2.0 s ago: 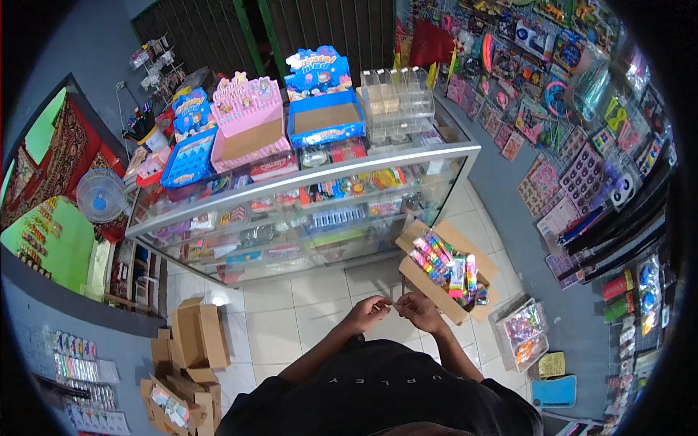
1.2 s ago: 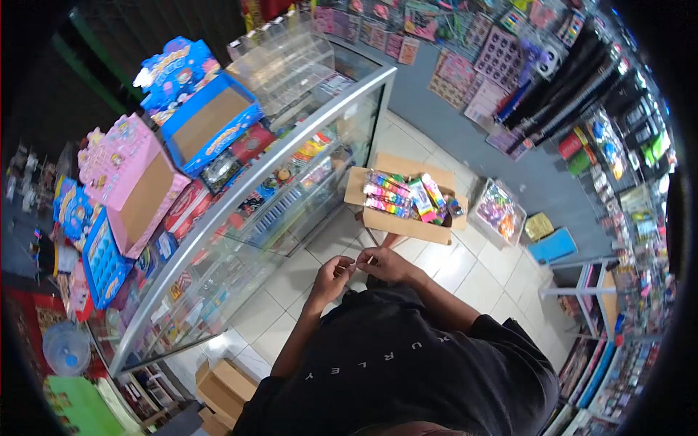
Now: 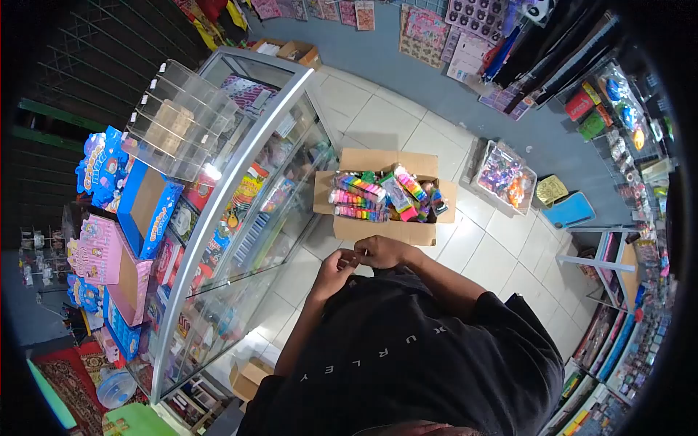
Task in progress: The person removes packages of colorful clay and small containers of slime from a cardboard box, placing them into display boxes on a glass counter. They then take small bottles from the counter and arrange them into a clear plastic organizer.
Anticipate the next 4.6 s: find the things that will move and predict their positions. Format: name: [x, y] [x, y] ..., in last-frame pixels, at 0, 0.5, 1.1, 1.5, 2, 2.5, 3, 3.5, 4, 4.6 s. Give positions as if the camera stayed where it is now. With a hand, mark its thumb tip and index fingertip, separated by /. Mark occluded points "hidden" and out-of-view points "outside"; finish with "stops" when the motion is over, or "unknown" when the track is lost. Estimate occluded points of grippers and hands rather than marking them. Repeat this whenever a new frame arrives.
rainbow clay pack: [361, 186] [361, 186] [361, 186] [361, 186] [359, 186] [361, 185] [360, 188] [323, 218] [271, 243] [206, 279]
left hand: [357, 262]/[355, 257] [346, 243]/[345, 237] [328, 252]/[328, 246] [319, 257]/[318, 252] [318, 256]/[318, 252] [315, 253]/[315, 250] [314, 244]/[316, 238] [302, 229]/[307, 231] [250, 269]/[240, 260] [189, 319]/[173, 300]
right hand: [358, 260]/[360, 256] [362, 226]/[363, 223] [370, 222]/[372, 215] [373, 199]/[387, 180] [368, 204]/[373, 187] [373, 200]/[375, 187] [374, 193]/[374, 189] [354, 236]/[345, 218] [297, 242]/[286, 223] [209, 260]/[201, 245]

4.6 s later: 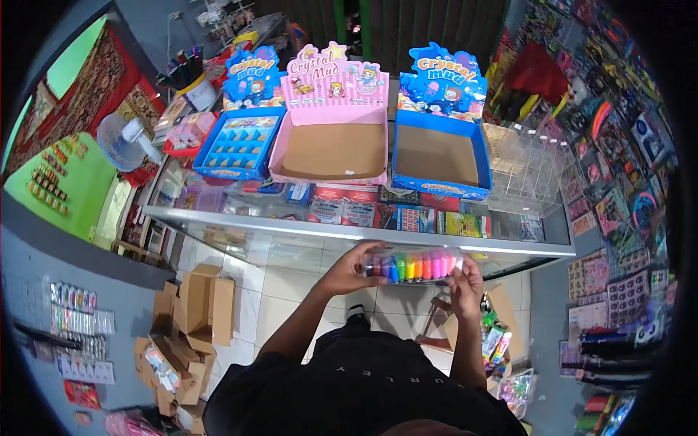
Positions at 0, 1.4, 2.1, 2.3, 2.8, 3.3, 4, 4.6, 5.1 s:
rainbow clay pack: [412, 266] [342, 124] [322, 140] [304, 139] [288, 141] [288, 140] [289, 138] [287, 147] [287, 147]
left hand: [385, 280]/[386, 247] [340, 148]/[324, 134] [317, 165]/[310, 161] [301, 164]/[294, 162] [288, 163]/[266, 154] [283, 165]/[268, 156] [310, 161]/[291, 152] [383, 185]/[380, 168] [360, 194]/[360, 181]
right hand: [457, 273]/[462, 256] [462, 228]/[464, 224] [466, 229]/[466, 224] [466, 228]/[465, 223] [468, 228]/[467, 223] [468, 227]/[467, 222] [469, 227]/[469, 224] [455, 229]/[457, 218] [460, 194]/[459, 182]

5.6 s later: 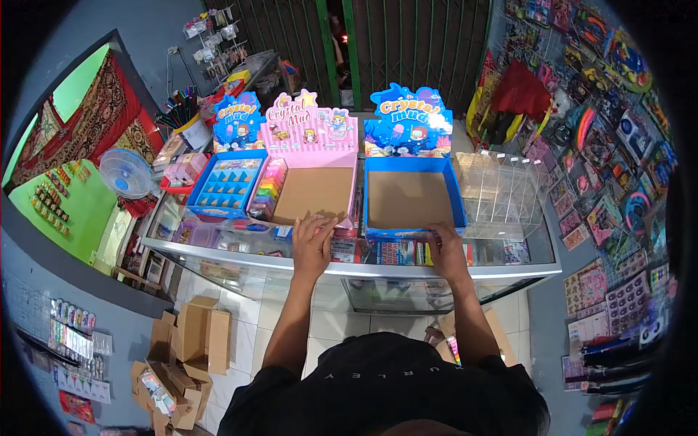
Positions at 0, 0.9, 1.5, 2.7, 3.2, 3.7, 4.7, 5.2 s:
left hand: [330, 234]/[335, 221] [308, 234]/[303, 219] [240, 215]/[238, 201] [339, 247]/[337, 233] [407, 249]/[408, 231] [461, 363]/[464, 356] [450, 376]/[449, 366] [433, 376]/[429, 370]
right hand: [431, 235]/[429, 228] [415, 235]/[418, 225] [413, 235]/[416, 227] [417, 281]/[420, 269] [460, 353]/[461, 348] [466, 362]/[465, 358] [469, 363]/[484, 352] [466, 360]/[479, 348]

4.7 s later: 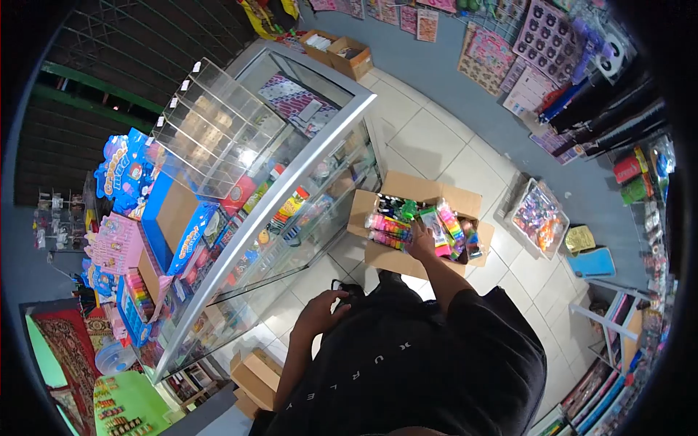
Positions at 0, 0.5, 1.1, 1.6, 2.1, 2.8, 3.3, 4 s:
rainbow clay pack: [392, 227] [389, 226] [381, 227] [269, 272] [209, 280] [168, 303] [169, 293] [153, 301]
left hand: [349, 308]/[345, 296] [350, 308]/[348, 301] [341, 292]/[336, 286] [282, 299]/[280, 283] [226, 313]/[211, 297] [190, 332]/[170, 322] [190, 329]/[182, 316] [170, 329]/[158, 323]
right hand: [406, 245]/[413, 222] [404, 242]/[407, 220] [398, 249]/[401, 228] [303, 295]/[278, 270] [242, 316]/[219, 283] [221, 334]/[199, 306] [189, 325]/[176, 297] [198, 307]/[177, 295]

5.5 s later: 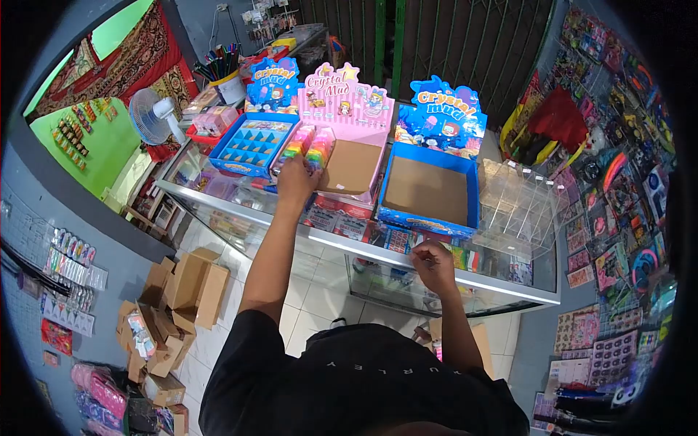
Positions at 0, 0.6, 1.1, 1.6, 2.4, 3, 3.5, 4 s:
left hand: [318, 173]/[305, 165] [306, 172]/[288, 155] [308, 174]/[290, 157] [306, 171]/[289, 158] [348, 303]/[348, 297] [404, 313]/[404, 310] [443, 377]/[447, 372] [450, 381]/[453, 375]
right hand: [413, 254]/[416, 252] [412, 257]/[414, 254] [413, 256]/[415, 254] [412, 256]/[414, 254] [377, 282]/[379, 278] [414, 334]/[416, 329] [451, 374]/[453, 370] [427, 391]/[433, 385]

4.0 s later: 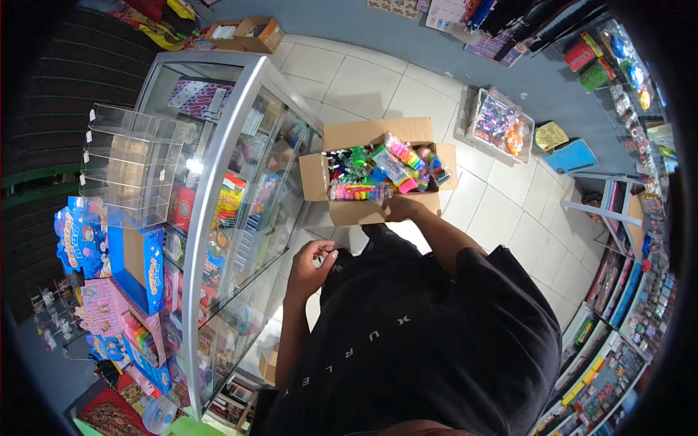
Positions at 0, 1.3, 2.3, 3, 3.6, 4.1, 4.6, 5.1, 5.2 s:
rainbow clay pack: [405, 153] [401, 156] [312, 236] [308, 252] [304, 249] [245, 259] [207, 308] [180, 315] [174, 324]
left hand: [335, 253]/[330, 244] [336, 249]/[331, 240] [306, 229]/[304, 225] [300, 247]/[301, 245] [300, 245]/[298, 240] [261, 266]/[242, 250] [195, 320]/[197, 296] [219, 336]/[199, 321] [213, 340]/[190, 333]
right hand: [387, 220]/[384, 207] [393, 163]/[409, 147] [328, 219]/[322, 211] [379, 205]/[376, 184] [379, 203]/[376, 184] [333, 216]/[326, 203] [249, 319]/[217, 295] [212, 324]/[194, 309] [204, 331]/[190, 318]

